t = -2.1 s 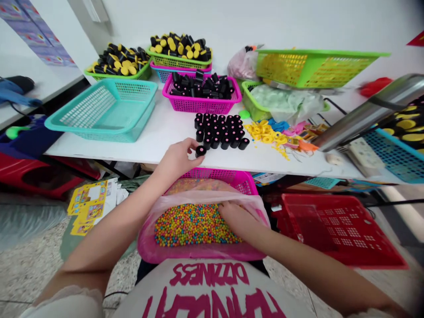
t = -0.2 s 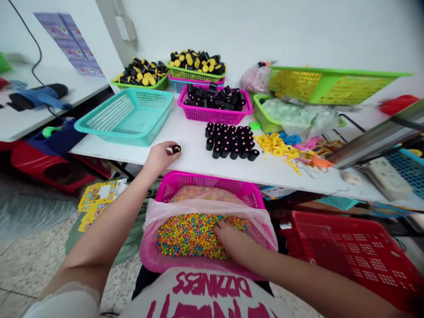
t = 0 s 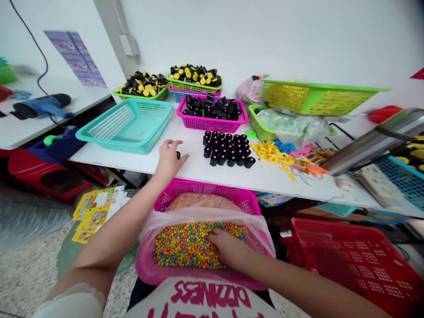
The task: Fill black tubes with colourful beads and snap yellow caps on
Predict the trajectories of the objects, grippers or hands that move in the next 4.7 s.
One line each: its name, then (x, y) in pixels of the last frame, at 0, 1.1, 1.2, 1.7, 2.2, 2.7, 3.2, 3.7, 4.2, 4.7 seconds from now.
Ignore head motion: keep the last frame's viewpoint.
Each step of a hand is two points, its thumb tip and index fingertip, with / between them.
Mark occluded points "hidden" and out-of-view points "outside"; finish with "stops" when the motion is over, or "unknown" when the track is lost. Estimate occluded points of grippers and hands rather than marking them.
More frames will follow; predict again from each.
black tube with pink centre: hidden (201, 243) (200, 243) (180, 200) (174, 155) stops
black tube with pink centre: hidden hidden hidden hidden hidden (210, 144) (197, 229) (196, 243) (173, 169) (172, 154)
left hand: (188, 155)/(185, 144) (205, 253)/(208, 240) (205, 252)/(208, 239) (185, 206)/(188, 193) (180, 160)/(174, 145) (211, 147)/(212, 141) (199, 232)/(205, 220) (200, 252)/(204, 236) (177, 176)/(173, 165) (182, 155)/(175, 141)
right hand: (220, 246)/(209, 245) (216, 242)/(201, 241) (211, 242)/(201, 240) (236, 242)/(226, 241) (220, 247)/(209, 245) (217, 251)/(210, 250) (217, 241)/(209, 233) (214, 241)/(196, 239) (237, 247)/(229, 252) (218, 245)/(206, 240)

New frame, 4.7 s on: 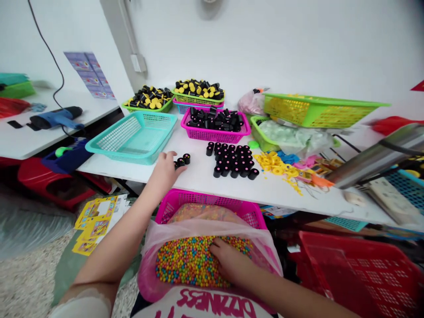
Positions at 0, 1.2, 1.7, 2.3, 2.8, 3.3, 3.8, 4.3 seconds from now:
black tube with pink centre: hidden (207, 204) (198, 262) (188, 220) (171, 166) stops
black tube with pink centre: hidden (211, 146) (211, 146) (211, 146) (211, 146) (207, 176) (200, 229) (198, 258)
left hand: (186, 166)/(179, 153) (207, 207)/(214, 193) (204, 272)/(206, 257) (191, 226)/(191, 214) (175, 170)/(165, 160) (218, 145)/(216, 142) (201, 231)/(202, 226) (203, 269)/(202, 259)
right hand: (222, 262)/(209, 256) (215, 260)/(205, 253) (215, 259)/(200, 260) (242, 261)/(224, 255) (222, 267)/(210, 262) (217, 266)/(208, 268) (216, 259)/(207, 252) (207, 257)/(197, 256)

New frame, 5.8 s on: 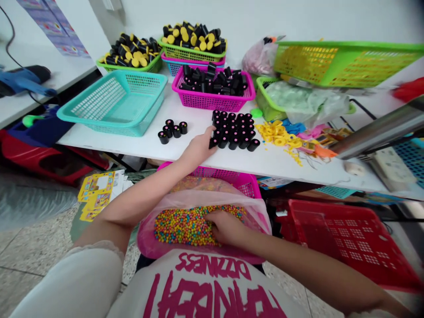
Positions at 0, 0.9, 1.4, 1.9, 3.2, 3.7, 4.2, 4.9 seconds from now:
black tube with pink centre: (213, 142) (200, 224) (163, 155) (163, 140) (157, 133) stops
black tube with pink centre: hidden hidden hidden hidden (192, 227) (193, 230) (177, 186) (168, 155)
left hand: (215, 148)/(216, 128) (204, 232)/(207, 222) (171, 164)/(167, 153) (176, 146)/(169, 135) (191, 236)/(199, 226) (193, 238)/(199, 229) (179, 194)/(181, 180) (184, 142)/(174, 128)
right hand: (216, 227)/(205, 226) (208, 225)/(199, 222) (231, 225)/(221, 224) (213, 225)/(206, 227) (209, 227)/(201, 222) (204, 231)/(191, 229) (233, 225)/(221, 224) (211, 227)/(202, 228)

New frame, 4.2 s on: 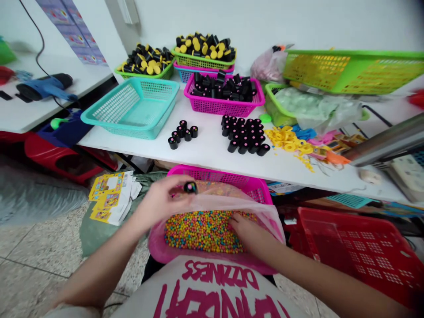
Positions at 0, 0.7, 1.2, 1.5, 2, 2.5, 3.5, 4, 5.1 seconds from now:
black tube with pink centre: (190, 187) (180, 158) (174, 142) stops
black tube with pink centre: hidden hidden (226, 126) (216, 163) (202, 228) (204, 228) (187, 161) (180, 136) (180, 136)
black tube with pink centre: hidden hidden hidden hidden hidden hidden hidden (228, 119) (202, 229)
left hand: (191, 196)/(193, 182) (195, 146)/(186, 132) (226, 132)/(226, 129) (218, 170)/(221, 161) (206, 237)/(209, 227) (209, 238)/(212, 224) (201, 137)/(200, 128) (226, 126)/(228, 119) (208, 237)/(210, 229)
right hand: (242, 230)/(229, 229) (220, 231)/(211, 232) (219, 230)/(209, 232) (216, 232)/(206, 227) (213, 227)/(203, 225) (235, 226)/(216, 220) (222, 232)/(209, 228) (221, 229)/(212, 227) (211, 234)/(200, 228)

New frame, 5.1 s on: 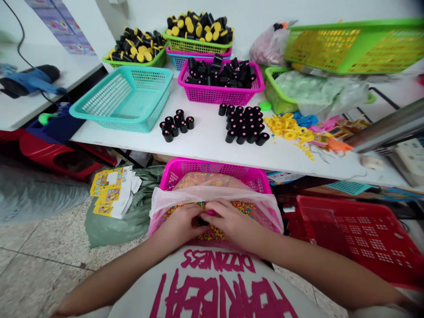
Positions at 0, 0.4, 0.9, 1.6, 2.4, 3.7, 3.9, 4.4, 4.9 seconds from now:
black tube with pink centre: (201, 220) (200, 219) (202, 216) (164, 133) (170, 129) stops
black tube with pink centre: (223, 110) (223, 110) (223, 110) (223, 110) (216, 123) (171, 164) (157, 137) (164, 131) (164, 131)
black tube with pink centre: hidden hidden hidden hidden hidden (230, 136) (230, 136) (230, 136) (221, 153)
small pink scoop: (211, 213) (215, 211) (219, 208) hidden hidden hidden hidden hidden hidden
left hand: (207, 227)/(209, 220) (205, 225)/(207, 221) (206, 224)/(209, 211) (174, 135)/(161, 121) (216, 132)/(216, 122) (176, 171)/(174, 160) (166, 141)/(155, 127) (200, 143)/(191, 122) (223, 160)/(226, 149)
right hand: (210, 224)/(199, 219) (209, 226)/(200, 224) (225, 208)/(212, 204) (220, 222)/(210, 218) (218, 216)/(211, 212) (237, 216)/(225, 216) (226, 215)/(216, 216) (219, 220)/(211, 218) (220, 219)/(209, 216)

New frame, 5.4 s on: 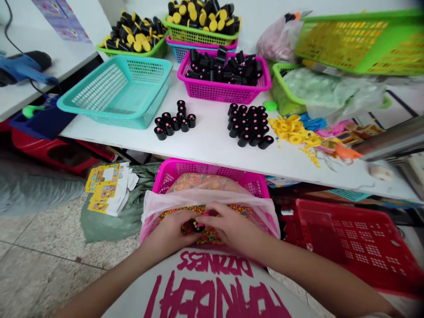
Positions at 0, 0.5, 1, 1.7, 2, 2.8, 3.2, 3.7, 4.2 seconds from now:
black tube with pink centre: (197, 226) (199, 224) (155, 140) hidden hidden (179, 147) stops
left hand: (198, 233)/(204, 222) (199, 233)/(206, 219) (162, 144)/(154, 131) (205, 140)/(203, 124) (199, 133)/(201, 124) (184, 149)/(186, 146) (182, 149)/(183, 148) (182, 149)/(181, 146) (183, 149)/(181, 141)
right hand: (207, 224)/(196, 222) (230, 223)/(214, 217) (223, 223)/(212, 221) (215, 224)/(206, 224) (216, 223)/(208, 224) (223, 220)/(213, 213) (223, 214)/(214, 214) stops

